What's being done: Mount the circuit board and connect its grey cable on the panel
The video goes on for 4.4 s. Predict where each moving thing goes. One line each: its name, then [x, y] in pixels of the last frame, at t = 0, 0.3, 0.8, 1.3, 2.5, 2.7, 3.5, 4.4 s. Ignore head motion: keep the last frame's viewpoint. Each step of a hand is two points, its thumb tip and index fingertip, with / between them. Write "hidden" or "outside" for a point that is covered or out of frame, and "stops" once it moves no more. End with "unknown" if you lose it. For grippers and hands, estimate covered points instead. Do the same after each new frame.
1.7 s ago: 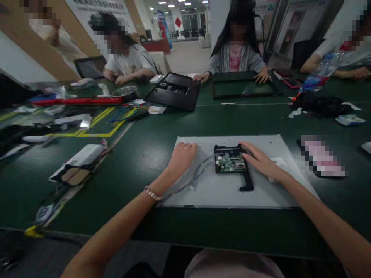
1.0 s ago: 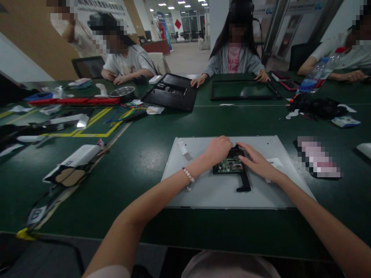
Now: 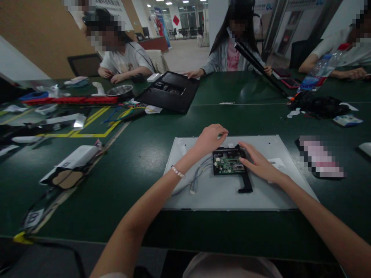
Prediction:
long white tape strip: [183, 149] [183, 149] [184, 148] [196, 157] [202, 175] [202, 174] [203, 177] [134, 157]
left hand: [226, 134]/[229, 135] [201, 136]/[206, 134] [182, 148]/[186, 142] [191, 150]/[192, 150] [196, 172]/[201, 173] [199, 176]/[201, 172] [201, 176]/[200, 169] [192, 193]/[185, 174]
right hand: [242, 160]/[238, 143] [241, 161]/[237, 144] [241, 161]/[236, 145] [237, 165]/[230, 146] [210, 203]/[201, 187] [209, 206]/[201, 188] [217, 203]/[208, 187] [271, 194]/[264, 171]

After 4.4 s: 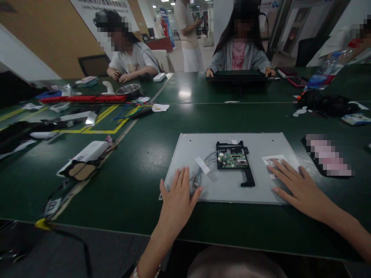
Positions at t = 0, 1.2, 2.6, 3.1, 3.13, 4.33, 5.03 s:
grey metal display panel: [235, 167] [194, 160] [170, 152] stops
circuit board in black bracket: [232, 158] [232, 158] [232, 158] [170, 144] [170, 144] [158, 137] [158, 137]
left hand: [198, 187]/[191, 168] [179, 187]/[173, 172] [176, 174]/[175, 162] [181, 154]/[179, 143] [181, 152]/[179, 142] unknown
right hand: [275, 190]/[269, 167] [234, 177]/[229, 162] [201, 167]/[200, 154] stops

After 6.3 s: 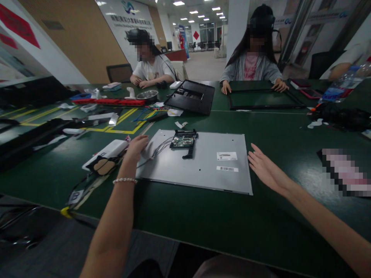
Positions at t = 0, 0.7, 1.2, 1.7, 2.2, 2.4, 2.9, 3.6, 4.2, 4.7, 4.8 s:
grey metal display panel: hidden [208, 163] [208, 163] [226, 166] [246, 172] [254, 174] stops
circuit board in black bracket: [183, 141] [183, 141] [183, 141] [183, 141] [183, 141] [183, 141] [230, 152] [249, 163] [251, 166] stops
grey cable: [157, 151] [157, 151] [157, 151] [157, 151] [157, 151] [157, 151] [157, 151] [215, 173] [219, 173] stops
right hand: [255, 153]/[254, 144] [288, 153]/[277, 149] [284, 156]/[274, 149] [309, 158]/[299, 152] [302, 168]/[303, 155] [279, 159]/[281, 141] [234, 162]/[230, 134] [254, 174]/[253, 142] [256, 174]/[255, 148] [259, 168]/[256, 148] unknown

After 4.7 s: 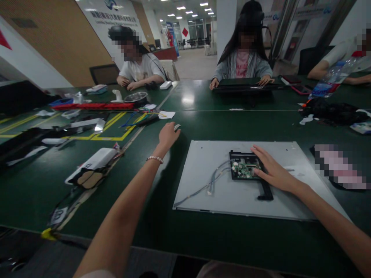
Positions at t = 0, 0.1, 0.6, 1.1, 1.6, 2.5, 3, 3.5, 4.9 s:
short white tape piece: [177, 126] [177, 126] [178, 125] [180, 124] [180, 126] [216, 153] [249, 167] [250, 163] [249, 150]
left hand: [179, 130]/[177, 126] [179, 129]/[176, 128] [176, 126]/[175, 128] [176, 125]/[176, 127] [176, 128]/[177, 130] [214, 153]/[214, 152] [247, 166]/[248, 166] [247, 165]/[248, 168] [246, 179]/[252, 171]

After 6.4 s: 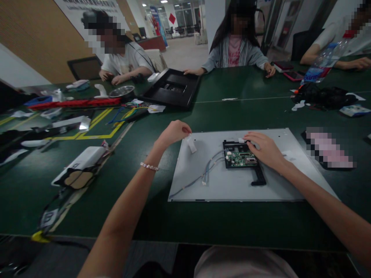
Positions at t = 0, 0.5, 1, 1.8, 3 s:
long white tape strip: [191, 144] [213, 159] [212, 164] stops
left hand: [188, 135]/[192, 135] [206, 149]/[209, 148] [205, 153]/[209, 152] [207, 161]/[211, 161] [209, 160]/[210, 163]
right hand: [249, 143]/[242, 141] [233, 162]/[223, 154] [224, 178]/[215, 173] [222, 182]/[214, 176] [221, 174]/[214, 174]

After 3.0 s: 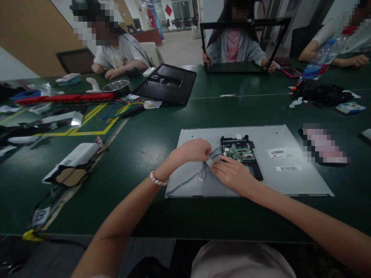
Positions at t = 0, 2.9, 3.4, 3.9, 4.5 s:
grey metal display panel: [241, 161] [241, 161] [241, 161] [241, 161] [225, 160]
left hand: [206, 157]/[207, 160] [206, 158]/[205, 156] [187, 149]/[185, 139] [185, 152]/[184, 146] [179, 151]/[176, 143]

